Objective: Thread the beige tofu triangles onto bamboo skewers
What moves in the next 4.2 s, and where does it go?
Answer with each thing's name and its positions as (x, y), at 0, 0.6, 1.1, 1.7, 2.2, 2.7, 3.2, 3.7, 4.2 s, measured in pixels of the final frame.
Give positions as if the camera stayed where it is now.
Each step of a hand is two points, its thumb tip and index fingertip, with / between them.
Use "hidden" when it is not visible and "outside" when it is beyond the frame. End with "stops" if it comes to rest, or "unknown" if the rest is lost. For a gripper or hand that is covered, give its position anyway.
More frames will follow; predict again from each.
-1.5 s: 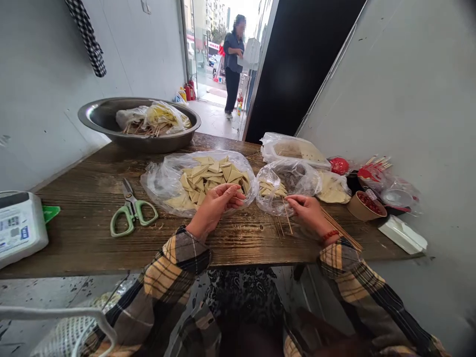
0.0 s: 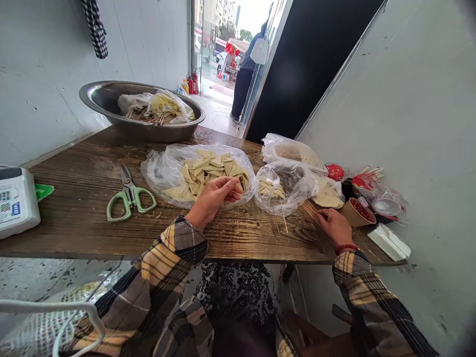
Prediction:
thin bamboo skewer: (326, 221) (334, 212) (277, 213) (252, 216) (252, 213) (251, 212) (253, 210) (245, 188) (243, 190)
beige tofu triangle: hidden hidden hidden hidden hidden (227, 196) (225, 182) (236, 168) (231, 166)
left hand: (239, 180)/(241, 185) (238, 179)/(240, 183) (231, 176)/(233, 178) (226, 185)/(228, 186) (225, 203)/(230, 201) (227, 204)/(230, 202) (233, 184)/(226, 184) (238, 166)/(233, 165) (230, 164)/(229, 163)
right hand: (319, 215)/(317, 215) (332, 212)/(331, 214) (276, 212)/(273, 214) (254, 217)/(251, 220) (254, 215)/(251, 218) (253, 214)/(250, 218) (255, 215)/(252, 217) (250, 191)/(243, 190) (247, 199)/(239, 190)

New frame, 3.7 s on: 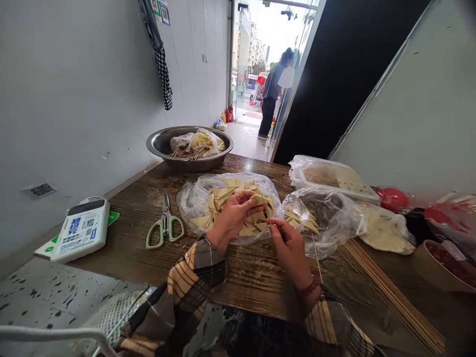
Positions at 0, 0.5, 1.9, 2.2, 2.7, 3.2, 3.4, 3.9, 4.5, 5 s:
beige tofu triangle: (258, 200) (253, 198) (258, 202) (261, 203) (263, 203) (261, 203) (261, 204) (266, 207) (267, 209) (271, 209)
left hand: (260, 200)/(256, 197) (252, 196)/(252, 194) (257, 199)/(255, 198) (260, 202)/(257, 201) (260, 201)/(262, 199) (260, 200)/(267, 205) (259, 200)/(266, 206) (264, 203)/(271, 210) (266, 204)/(273, 209) (246, 190)/(255, 192)

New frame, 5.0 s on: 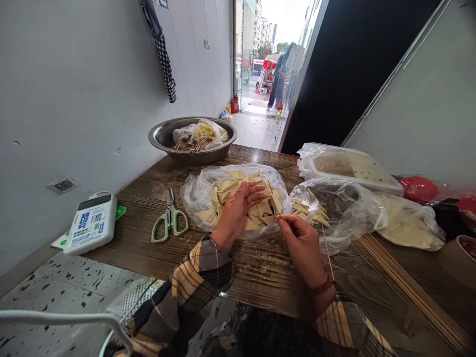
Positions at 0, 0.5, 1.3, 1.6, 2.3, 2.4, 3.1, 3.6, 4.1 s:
thin bamboo skewer: (278, 215) (281, 212) (284, 209) (285, 210) (280, 214) (276, 215) (267, 221) stops
beige tofu triangle: (276, 202) (278, 201) (281, 199) (281, 200) (276, 203) (272, 205) (264, 211) stops
beige tofu triangle: hidden hidden hidden (250, 201) (256, 193) (255, 191) (247, 185) (250, 186) (251, 187)
left hand: (247, 182)/(258, 184) (243, 183)/(245, 181) (252, 207)/(246, 205) (252, 208)/(251, 208) (251, 194)/(256, 189) (251, 190)/(254, 187) (245, 186)/(243, 186) (247, 188)/(246, 185) (249, 188)/(247, 183)
right hand: (280, 221)/(275, 222) (282, 220)/(278, 219) (285, 216)/(282, 217) (285, 218)/(281, 219) (281, 221)/(278, 222) (279, 223)/(275, 224) (273, 229)/(266, 226) stops

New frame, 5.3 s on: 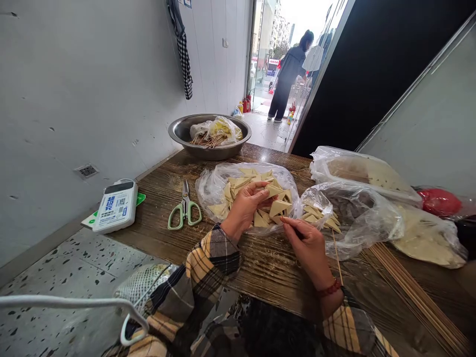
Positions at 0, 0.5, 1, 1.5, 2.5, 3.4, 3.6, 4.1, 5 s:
thin bamboo skewer: (281, 216) (280, 216) (280, 216) (279, 215) (280, 216) (279, 217) (275, 217) (280, 216) (300, 208)
beige tofu triangle: (279, 207) (278, 208) (277, 207) (277, 206) (277, 207) (276, 205) (267, 198) (277, 205) (300, 201)
beige tofu triangle: (274, 189) (276, 191) (278, 194) (278, 194) (278, 195) (277, 193) (268, 185) (279, 193) (300, 189)
left hand: (272, 191)/(269, 186) (274, 190)/(278, 185) (275, 192)/(280, 188) (275, 191)/(278, 189) (276, 192)/(279, 192) (277, 192)/(282, 192) (268, 184)/(273, 186) (278, 190)/(283, 194) (280, 209)/(282, 193)
right hand: (286, 225)/(280, 219) (285, 226)/(278, 220) (284, 225)/(278, 220) (285, 224)/(278, 219) (285, 224)/(278, 220) (282, 224)/(277, 221) (282, 226)/(275, 221) (283, 223)/(276, 218) (303, 215)/(296, 210)

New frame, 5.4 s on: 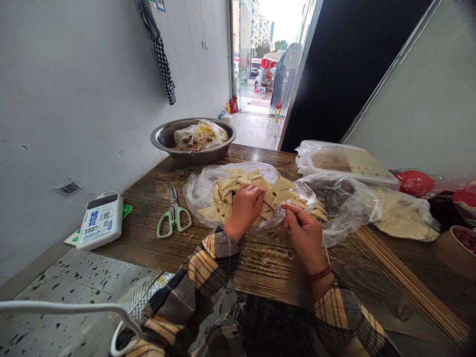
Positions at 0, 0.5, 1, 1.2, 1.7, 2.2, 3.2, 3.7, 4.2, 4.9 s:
thin bamboo skewer: (284, 203) (284, 204) (279, 210) (272, 216) (270, 217) (270, 217) (270, 216) (270, 215) (268, 216) (267, 217)
beige tofu triangle: (284, 196) (284, 197) (277, 203) (270, 209) (267, 211) (268, 211) (268, 210) (268, 208) (266, 209) (263, 208)
beige tofu triangle: (282, 184) (282, 186) (270, 192) (258, 201) (254, 204) (255, 204) (257, 203) (257, 200) stops
beige tofu triangle: hidden (271, 198) (248, 183) (241, 179) (241, 178) (244, 182) (248, 186) stops
left hand: (264, 194)/(267, 196) (272, 208)/(277, 204) (251, 184)/(251, 179) (243, 181)/(241, 175) (240, 179)/(240, 178) (243, 181)/(243, 179) (253, 187)/(256, 188) (256, 189)/(257, 189) (255, 185)/(261, 186) (254, 184)/(260, 185)
right hand: (288, 210)/(281, 206) (287, 211)/(282, 207) (281, 216)/(275, 213) (274, 223)/(268, 220) (273, 225)/(266, 220) (273, 225)/(267, 220) (273, 223)/(267, 219) (272, 221)/(266, 217) (270, 221)/(265, 221) (269, 222)/(264, 222)

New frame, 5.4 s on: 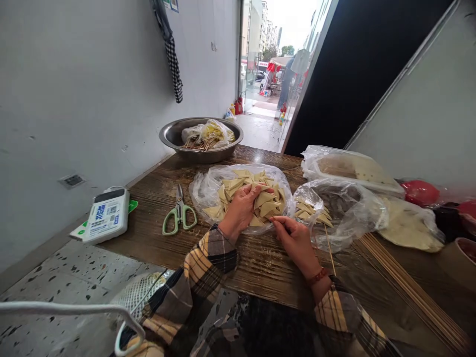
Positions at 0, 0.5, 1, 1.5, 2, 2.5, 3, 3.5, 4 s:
thin bamboo skewer: (273, 217) (294, 228) (345, 230) (341, 226) (340, 223) (340, 223) (340, 223) hidden hidden
beige tofu triangle: (269, 209) (295, 219) (340, 223) (332, 215) stops
beige tofu triangle: (265, 200) (290, 206) (333, 213) (327, 209) (326, 209) (326, 209) (326, 209) hidden hidden
beige tofu triangle: (260, 188) (282, 194) (329, 205) (323, 201) (322, 202) (322, 202) (322, 202) hidden hidden
thin bamboo skewer: hidden hidden hidden hidden hidden (375, 255) (409, 258) (319, 232) (276, 209)
left hand: (262, 185)/(267, 187) (258, 178)/(265, 182) (256, 179)/(262, 183) (256, 178)/(262, 184) (256, 178)/(262, 183) (254, 178)/(260, 183) (257, 183)/(258, 184) (263, 203)/(259, 201) (263, 207)/(263, 205)
right hand: (274, 221)/(268, 221) (304, 237)/(295, 234) (344, 232)/(339, 233) (344, 232)/(340, 229) (375, 256)/(371, 252) (373, 259)/(373, 265) (415, 267)/(405, 258) (319, 234)/(313, 232) (278, 210)/(275, 211)

